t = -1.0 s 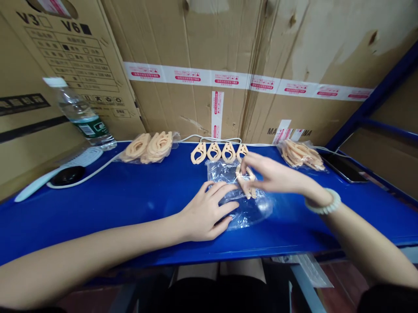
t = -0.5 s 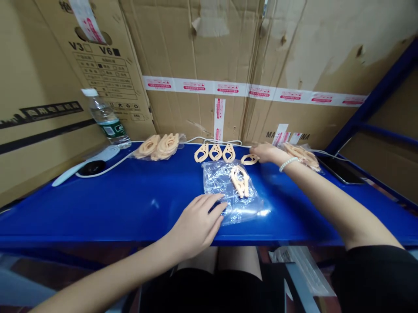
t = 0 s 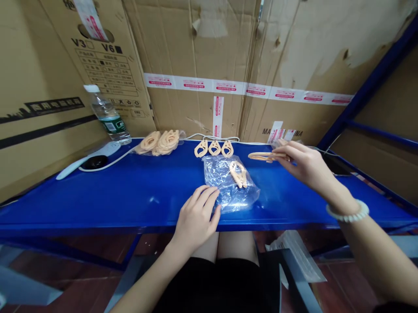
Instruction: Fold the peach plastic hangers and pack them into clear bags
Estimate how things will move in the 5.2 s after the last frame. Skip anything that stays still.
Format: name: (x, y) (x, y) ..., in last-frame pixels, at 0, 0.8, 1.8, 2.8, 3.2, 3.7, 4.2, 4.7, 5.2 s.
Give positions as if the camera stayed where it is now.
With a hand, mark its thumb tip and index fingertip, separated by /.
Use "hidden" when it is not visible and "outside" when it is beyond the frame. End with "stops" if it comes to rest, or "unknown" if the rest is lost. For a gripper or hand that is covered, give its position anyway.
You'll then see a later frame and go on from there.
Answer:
peach folded plastic hanger: (263, 156) (212, 173) (209, 172) (209, 172) (209, 172) (209, 172) (209, 172) (209, 172) hidden
peach folded plastic hanger: (227, 149) (227, 149) (241, 152) (229, 172) stops
peach folded plastic hanger: (214, 148) (214, 148) (214, 148) (214, 148) (214, 148) (217, 148) (238, 150) (220, 194) (207, 169)
left hand: (218, 204)/(222, 192) (213, 204)/(218, 183) (207, 208)/(219, 184) (205, 208)/(220, 182) (212, 205)/(220, 184) (200, 196)/(211, 185) (200, 195)/(208, 184) (199, 195)/(206, 180) (200, 195)/(208, 180)
right hand: (277, 157)/(273, 154) (222, 195)/(213, 188) (251, 155)/(248, 154) (229, 184)/(231, 188) (226, 162)/(227, 164) (215, 148)/(214, 144) (247, 145)/(243, 147) (233, 212)/(227, 219) (217, 187)/(207, 186)

